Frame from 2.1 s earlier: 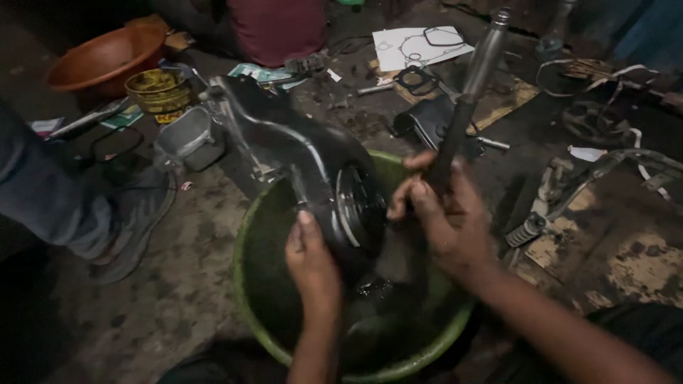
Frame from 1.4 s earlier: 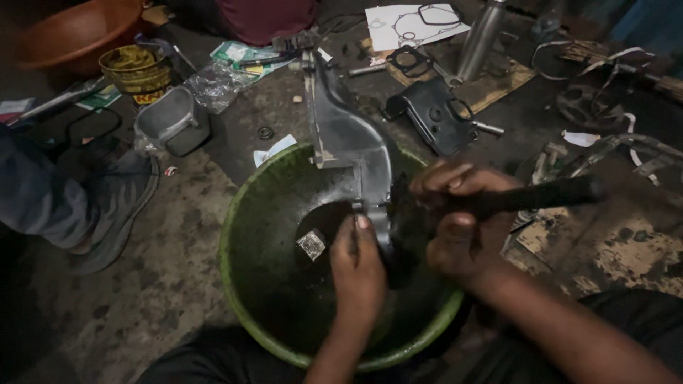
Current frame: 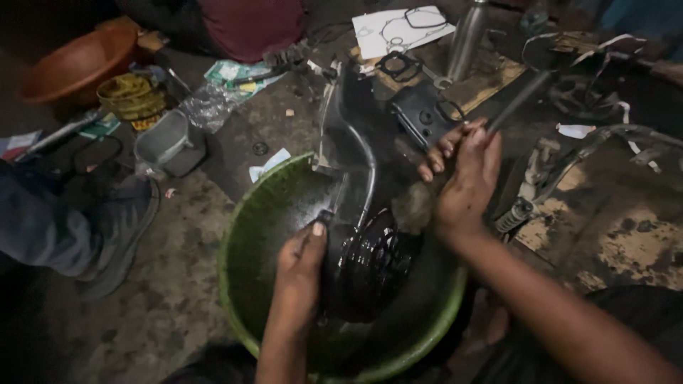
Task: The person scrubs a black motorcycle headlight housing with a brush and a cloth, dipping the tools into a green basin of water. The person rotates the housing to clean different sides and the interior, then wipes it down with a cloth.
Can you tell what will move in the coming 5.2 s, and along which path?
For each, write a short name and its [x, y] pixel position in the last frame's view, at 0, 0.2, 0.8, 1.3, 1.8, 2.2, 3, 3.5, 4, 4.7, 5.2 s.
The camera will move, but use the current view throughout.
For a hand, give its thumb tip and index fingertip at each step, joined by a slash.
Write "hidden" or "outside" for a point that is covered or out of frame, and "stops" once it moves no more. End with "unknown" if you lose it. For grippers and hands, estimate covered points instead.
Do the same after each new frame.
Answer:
black plastic housing with round grille: [361, 197] [365, 192] [366, 195] [322, 176] [271, 172] [256, 171] [219, 173] [230, 189] [219, 193] [210, 167] [242, 184]
long-handled cleaning brush: [470, 155] [444, 161] [464, 153] [494, 132] [422, 178] [396, 220] [344, 268] [344, 268] [344, 268] hidden hidden
grey cloth: hidden hidden hidden hidden hidden hidden hidden hidden hidden [375, 244] [390, 314]
left hand: [318, 227]/[340, 231] [334, 229]/[348, 244] [329, 232]/[342, 235] [244, 226]/[273, 220] [194, 229]/[235, 214] [185, 231]/[222, 210] [154, 252]/[188, 219] [160, 266]/[196, 236] [138, 277]/[179, 242] [144, 292]/[197, 252] [158, 300]/[209, 264]
right hand: [476, 128]/[461, 129] [450, 162]/[431, 157] [452, 142]/[447, 140] [514, 107]/[496, 111] [427, 140]/[426, 150] [391, 192]/[390, 187] outside/[473, 359] unknown

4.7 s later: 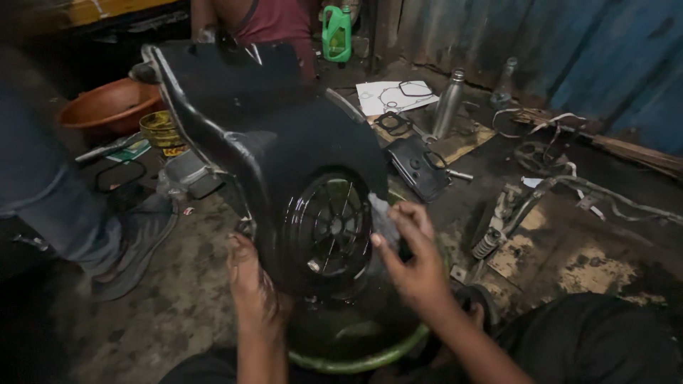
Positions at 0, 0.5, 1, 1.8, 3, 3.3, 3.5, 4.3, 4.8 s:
black plastic housing with round grille: [283, 165] [305, 175] [335, 185] [305, 145] [312, 173] [302, 176] [298, 171] [323, 196] [352, 188]
grey cloth: [384, 222] [394, 270] [411, 227] [401, 317] [395, 238] [387, 243] [385, 225] [377, 282] [376, 297]
left hand: [234, 240]/[265, 222] [246, 243]/[276, 227] [280, 241]/[304, 245] [331, 253]/[333, 259] [304, 244]/[325, 255] [284, 241]/[308, 257] [273, 242]/[301, 254] [293, 235]/[316, 242] [333, 240]/[343, 251]
right hand: [377, 234]/[386, 214] [388, 252]/[392, 239] [417, 229]/[408, 204] [424, 268]/[402, 265] [394, 220]/[374, 192] [398, 223]/[385, 198] [396, 221]/[382, 191] [397, 279]/[374, 250] [383, 288]/[357, 269]

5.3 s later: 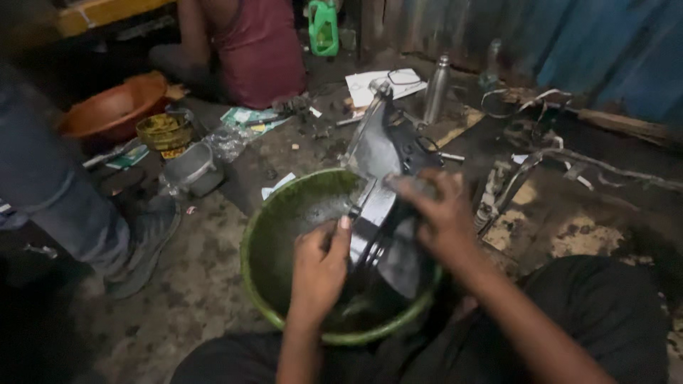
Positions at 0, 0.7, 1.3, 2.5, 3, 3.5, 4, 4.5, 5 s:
black plastic housing with round grille: [379, 176] [350, 189] [444, 270] [209, 164] [282, 179] [263, 173] [227, 192] [269, 180] [276, 177]
long-handled cleaning brush: hidden hidden hidden [355, 235] [370, 222] [377, 216] [389, 177] [416, 201] [406, 215]
grey cloth: [403, 243] [424, 263] hidden hidden hidden hidden hidden hidden hidden
left hand: [342, 222]/[343, 240] [279, 232]/[305, 229] [341, 309]/[301, 319] [114, 164]/[82, 151] [212, 182]/[205, 173] [180, 173]/[178, 166] [163, 189]/[136, 179] [216, 179]/[195, 166] [237, 171]/[217, 162]
right hand: [426, 219]/[396, 188] [443, 207]/[426, 212] [461, 196]/[430, 200] [523, 372]/[474, 338] [390, 222]/[375, 216] [398, 203]/[400, 202] [391, 171]/[392, 163] [409, 183]/[421, 184] [412, 217]/[393, 198]

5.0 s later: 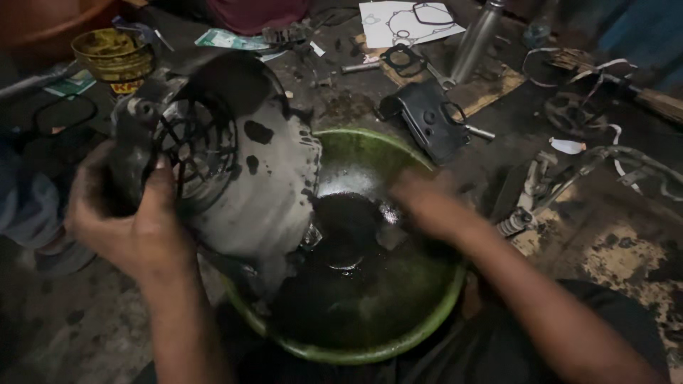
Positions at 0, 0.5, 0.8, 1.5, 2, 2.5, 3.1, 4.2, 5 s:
black plastic housing with round grille: [229, 171] [217, 174] [200, 169] [220, 169] [221, 173] [215, 172] [219, 168] [215, 172] [206, 173]
long-handled cleaning brush: [411, 213] [420, 213] [414, 228] [401, 224] [402, 236] [412, 215] [419, 225] [415, 208] [420, 213]
left hand: [162, 161]/[128, 142] [137, 165]/[102, 149] [122, 173]/[86, 155] [142, 170]/[105, 149] [149, 167]/[121, 154] [146, 169]/[114, 154] [147, 166]/[117, 149] [153, 170]/[119, 152] [135, 177]/[95, 153]
right hand: [417, 215]/[397, 188] [370, 218]/[371, 191] [371, 241]/[363, 213] [368, 226]/[357, 209] [364, 240]/[360, 227] [374, 219]/[362, 205] [382, 221]/[378, 203] [376, 200]/[366, 185] [377, 207]/[372, 198]

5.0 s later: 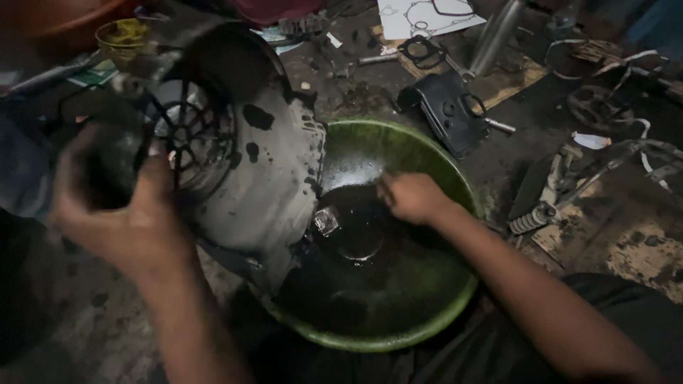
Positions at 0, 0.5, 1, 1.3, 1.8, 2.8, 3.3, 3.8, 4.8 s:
black plastic housing with round grille: [226, 158] [235, 160] [233, 146] [216, 150] [206, 150] [249, 161] [241, 159] [250, 160] [279, 161]
long-handled cleaning brush: [438, 208] [429, 214] [436, 215] [435, 209] [438, 184] [435, 219] [442, 206] [438, 215] [394, 187]
left hand: [157, 160]/[118, 134] [167, 151]/[128, 125] [136, 145]/[112, 125] [110, 148]/[86, 133] [117, 147]/[74, 133] [168, 147]/[133, 129] [149, 141]/[97, 134] [153, 146]/[118, 132] [195, 141]/[173, 131]
right hand: [393, 200]/[388, 192] [393, 214]/[395, 205] [390, 221]/[385, 193] [397, 215]/[383, 181] [438, 199]/[438, 180] [401, 220]/[391, 201] [399, 190]/[396, 175] [404, 219]/[386, 181] [402, 163]/[395, 162]

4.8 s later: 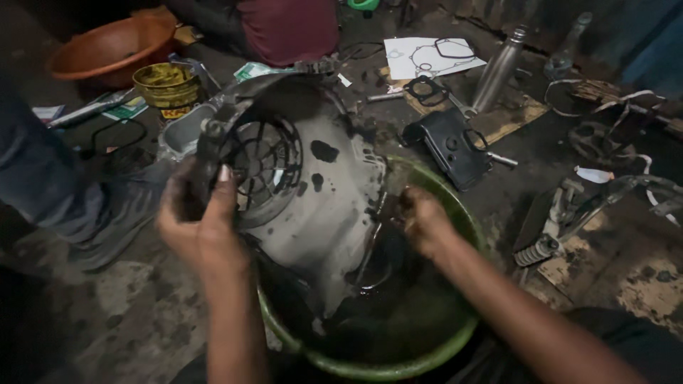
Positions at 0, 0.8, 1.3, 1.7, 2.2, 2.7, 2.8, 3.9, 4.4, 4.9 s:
black plastic housing with round grille: [297, 190] [289, 174] [278, 165] [296, 168] [287, 177] [286, 166] [282, 169] [303, 156] [305, 154] [301, 161]
long-handled cleaning brush: [400, 213] [398, 205] [385, 241] [389, 271] [391, 271] [403, 214] [402, 232] [420, 204] [392, 263] [412, 217]
left hand: [223, 172]/[204, 163] [205, 171]/[180, 167] [221, 182]/[196, 162] [236, 193]/[210, 158] [224, 198]/[204, 164] [212, 195]/[193, 167] [215, 201]/[197, 168] [241, 198]/[209, 164] [247, 188]/[222, 163] [226, 192]/[210, 154]
right hand: [409, 191]/[401, 190] [390, 188]/[403, 165] [390, 258]/[362, 238] [375, 283]/[352, 268] [387, 281]/[364, 265] [398, 245]/[373, 225] [387, 256]/[378, 228] [415, 227]/[410, 217] [391, 263]/[376, 247] [405, 241]/[394, 228]

